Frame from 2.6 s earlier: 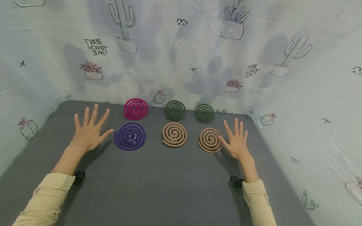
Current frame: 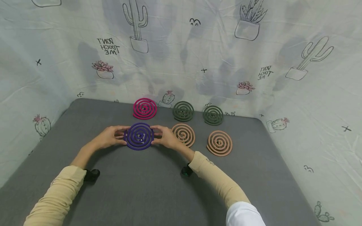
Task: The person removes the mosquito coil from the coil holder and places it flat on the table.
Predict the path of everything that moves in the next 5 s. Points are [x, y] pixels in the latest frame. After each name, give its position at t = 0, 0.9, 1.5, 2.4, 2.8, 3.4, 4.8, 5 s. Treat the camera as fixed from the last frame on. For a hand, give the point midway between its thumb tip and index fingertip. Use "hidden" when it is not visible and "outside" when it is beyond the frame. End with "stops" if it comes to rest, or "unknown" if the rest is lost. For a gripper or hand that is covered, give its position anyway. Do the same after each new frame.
right hand: [148, 136] [148, 136] [148, 135] [149, 133] [149, 133] [149, 134] [152, 140] [152, 142]

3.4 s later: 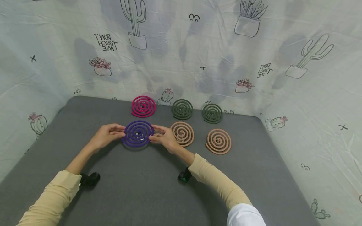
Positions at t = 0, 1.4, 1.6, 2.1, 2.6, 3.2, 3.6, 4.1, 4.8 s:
purple mosquito coil: [137, 134] [140, 138] [140, 140] [139, 143] [140, 145] [140, 147] [140, 149] [140, 152] [140, 152]
left hand: [122, 132] [125, 137] [125, 140] [123, 143] [124, 145] [124, 148] [124, 149] [125, 151] [124, 152]
right hand: [148, 132] [151, 139] [151, 141] [150, 143] [151, 145] [151, 147] [151, 149] stops

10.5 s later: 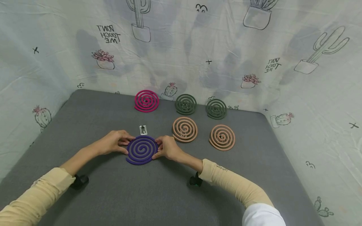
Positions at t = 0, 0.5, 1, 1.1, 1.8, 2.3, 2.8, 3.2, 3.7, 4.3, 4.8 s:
left hand: [128, 147] [129, 147] [128, 147] [129, 147] [148, 132] [161, 127] [170, 126] stops
right hand: [151, 150] [151, 152] [151, 151] [152, 151] [170, 139] [193, 131] [200, 131] [198, 132] [194, 132] stops

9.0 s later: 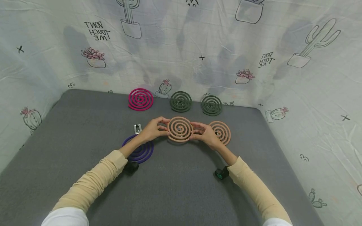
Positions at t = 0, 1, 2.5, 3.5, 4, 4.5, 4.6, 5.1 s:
tan mosquito coil: [180, 129] [180, 130] [181, 137] [180, 144] [181, 146] [182, 148] stops
left hand: [168, 128] [167, 129] [167, 135] [166, 139] [166, 142] [168, 144] stops
right hand: [189, 131] [189, 131] [190, 139] [190, 145] [191, 147] stops

